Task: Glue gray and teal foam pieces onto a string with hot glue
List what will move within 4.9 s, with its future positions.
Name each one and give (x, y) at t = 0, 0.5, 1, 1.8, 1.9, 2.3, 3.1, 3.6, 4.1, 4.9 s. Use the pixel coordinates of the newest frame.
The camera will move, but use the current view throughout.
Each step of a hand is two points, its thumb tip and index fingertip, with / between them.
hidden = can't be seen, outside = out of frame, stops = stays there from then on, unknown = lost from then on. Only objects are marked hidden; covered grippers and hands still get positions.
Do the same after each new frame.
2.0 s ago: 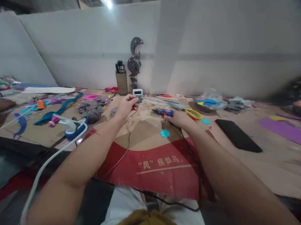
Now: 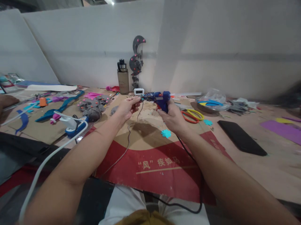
blue hot glue gun: (161, 98) (161, 98) (166, 104) (173, 112) stops
gray and teal foam star on a string: (142, 98) (142, 98) (140, 97) (150, 103) (152, 104) (151, 104) (154, 107) stops
left hand: (141, 98)/(140, 99) (141, 98)/(139, 99) (139, 97)/(138, 98) (149, 104)/(148, 104) (150, 105)/(149, 105) (150, 104)/(148, 104) (153, 109)/(153, 106) (153, 111)/(155, 106) (155, 107)/(153, 108) (154, 109)/(153, 110)

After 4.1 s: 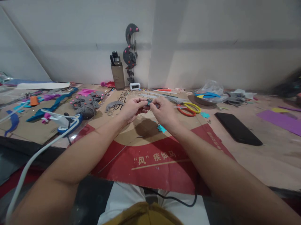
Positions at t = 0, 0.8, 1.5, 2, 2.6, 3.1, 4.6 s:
gray and teal foam star on a string: (149, 102) (148, 104) (152, 104) (150, 107) (148, 109) (146, 107) (131, 93)
left hand: (150, 102)/(147, 102) (149, 104)/(148, 105) (137, 102)/(137, 102) (148, 102)/(148, 105) (148, 108)/(147, 110) (146, 105)/(145, 108) (130, 92)/(129, 94)
right hand: (151, 103)/(152, 109) (151, 103)/(152, 103) (154, 101)/(156, 106) (152, 106)/(153, 108) (150, 109)/(150, 111) (150, 103)/(148, 106) (158, 100)/(158, 102)

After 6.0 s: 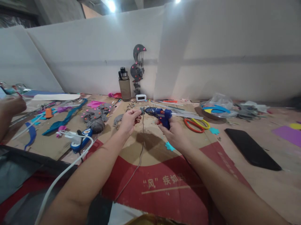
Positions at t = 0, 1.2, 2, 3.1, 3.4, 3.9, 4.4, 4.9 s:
blue hot glue gun: (160, 114) (160, 115) (160, 115) (166, 116) (165, 121) (172, 122) stops
gray and teal foam star on a string: (142, 111) (142, 111) (143, 111) (143, 111) (146, 112) (147, 113) (151, 117) (152, 119)
left hand: (143, 111)/(139, 113) (143, 111)/(140, 113) (143, 112)/(141, 113) (142, 111)/(140, 111) (145, 113)/(144, 113) (145, 114)/(145, 114) (151, 118)/(150, 117) (152, 120)/(153, 119)
right hand: (160, 124)/(158, 121) (159, 124)/(158, 120) (159, 124)/(157, 120) (165, 123)/(167, 123) (168, 120)/(171, 121) (148, 117)/(152, 114) (155, 117)/(156, 119) (156, 117)/(155, 119)

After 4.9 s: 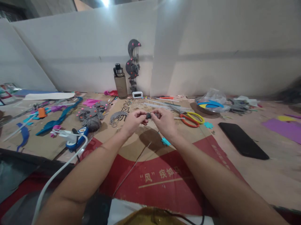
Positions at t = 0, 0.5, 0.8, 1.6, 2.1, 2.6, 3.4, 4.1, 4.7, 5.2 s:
gray and teal foam star on a string: (148, 116) (148, 117) (147, 116) (147, 117) (151, 117) (149, 117) (143, 116) (148, 119) (136, 104) (131, 102)
right hand: (152, 113)/(151, 115) (150, 116)/(150, 118) (150, 116)/(149, 115) (149, 116)/(147, 115) (152, 116)/(152, 118) (151, 116)/(153, 120) (148, 115)/(146, 117) (151, 117)/(150, 119) (138, 126)/(136, 128) (161, 118)/(167, 119)

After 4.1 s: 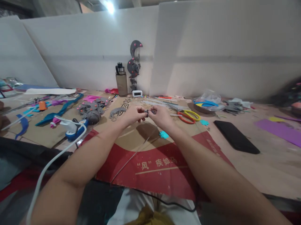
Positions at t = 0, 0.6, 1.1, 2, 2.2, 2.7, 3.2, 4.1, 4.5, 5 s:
blue hot glue gun: (163, 116) (163, 116) (159, 114) (160, 107) (159, 100) (152, 102) stops
gray and teal foam star on a string: (147, 113) (135, 99) (131, 96) (133, 102) (133, 102) stops
left hand: (148, 114)/(147, 116) (134, 99)/(134, 101) (130, 95)/(129, 96) (134, 100)/(133, 103) (133, 100)/(133, 104) (133, 102)/(133, 104) (136, 103)/(134, 105) stops
right hand: (149, 112)/(149, 113) (137, 118)/(135, 120) (159, 115)/(164, 116) (159, 110)/(162, 110) (156, 109)/(158, 106) (150, 110)/(149, 105) stops

